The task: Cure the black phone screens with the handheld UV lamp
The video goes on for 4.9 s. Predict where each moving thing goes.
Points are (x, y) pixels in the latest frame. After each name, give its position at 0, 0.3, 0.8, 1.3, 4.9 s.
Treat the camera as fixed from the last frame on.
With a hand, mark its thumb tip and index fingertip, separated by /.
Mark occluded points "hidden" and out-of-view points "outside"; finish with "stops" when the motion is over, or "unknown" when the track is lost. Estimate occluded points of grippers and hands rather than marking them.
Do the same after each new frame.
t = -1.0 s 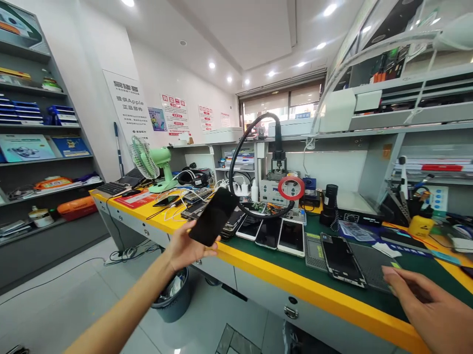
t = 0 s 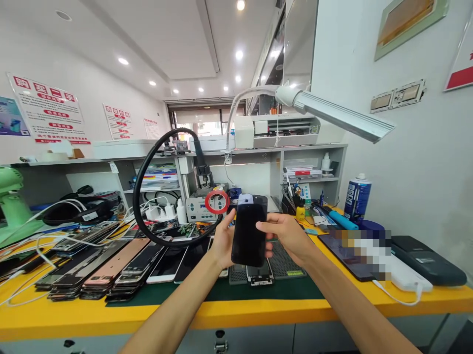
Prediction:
black phone screen: (249, 230) (248, 222) (224, 210) (217, 212) hidden
black handheld UV flashlight: (246, 210) (246, 210) (246, 210) (250, 211) (236, 241)
left hand: (235, 209)/(266, 223) (233, 200)/(263, 215) (211, 196)/(236, 200) (204, 198)/(226, 201) unknown
right hand: (255, 223)/(261, 230) (251, 216)/(258, 222) (256, 201)/(257, 208) (243, 214)/(248, 211) (228, 243)/(232, 238)

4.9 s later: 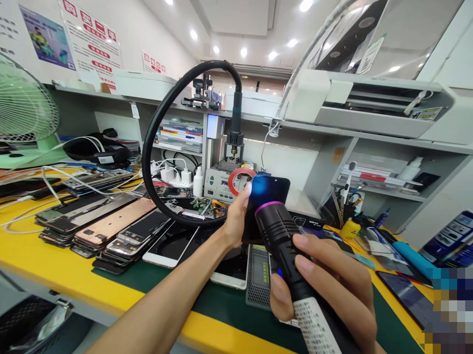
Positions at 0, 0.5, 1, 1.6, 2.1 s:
black handheld UV flashlight: (294, 270) (290, 270) (302, 268) (261, 295) hidden
right hand: (280, 271)/(294, 269) (279, 259)/(291, 265) (293, 250)/(295, 248) (265, 296)/(256, 295) unknown

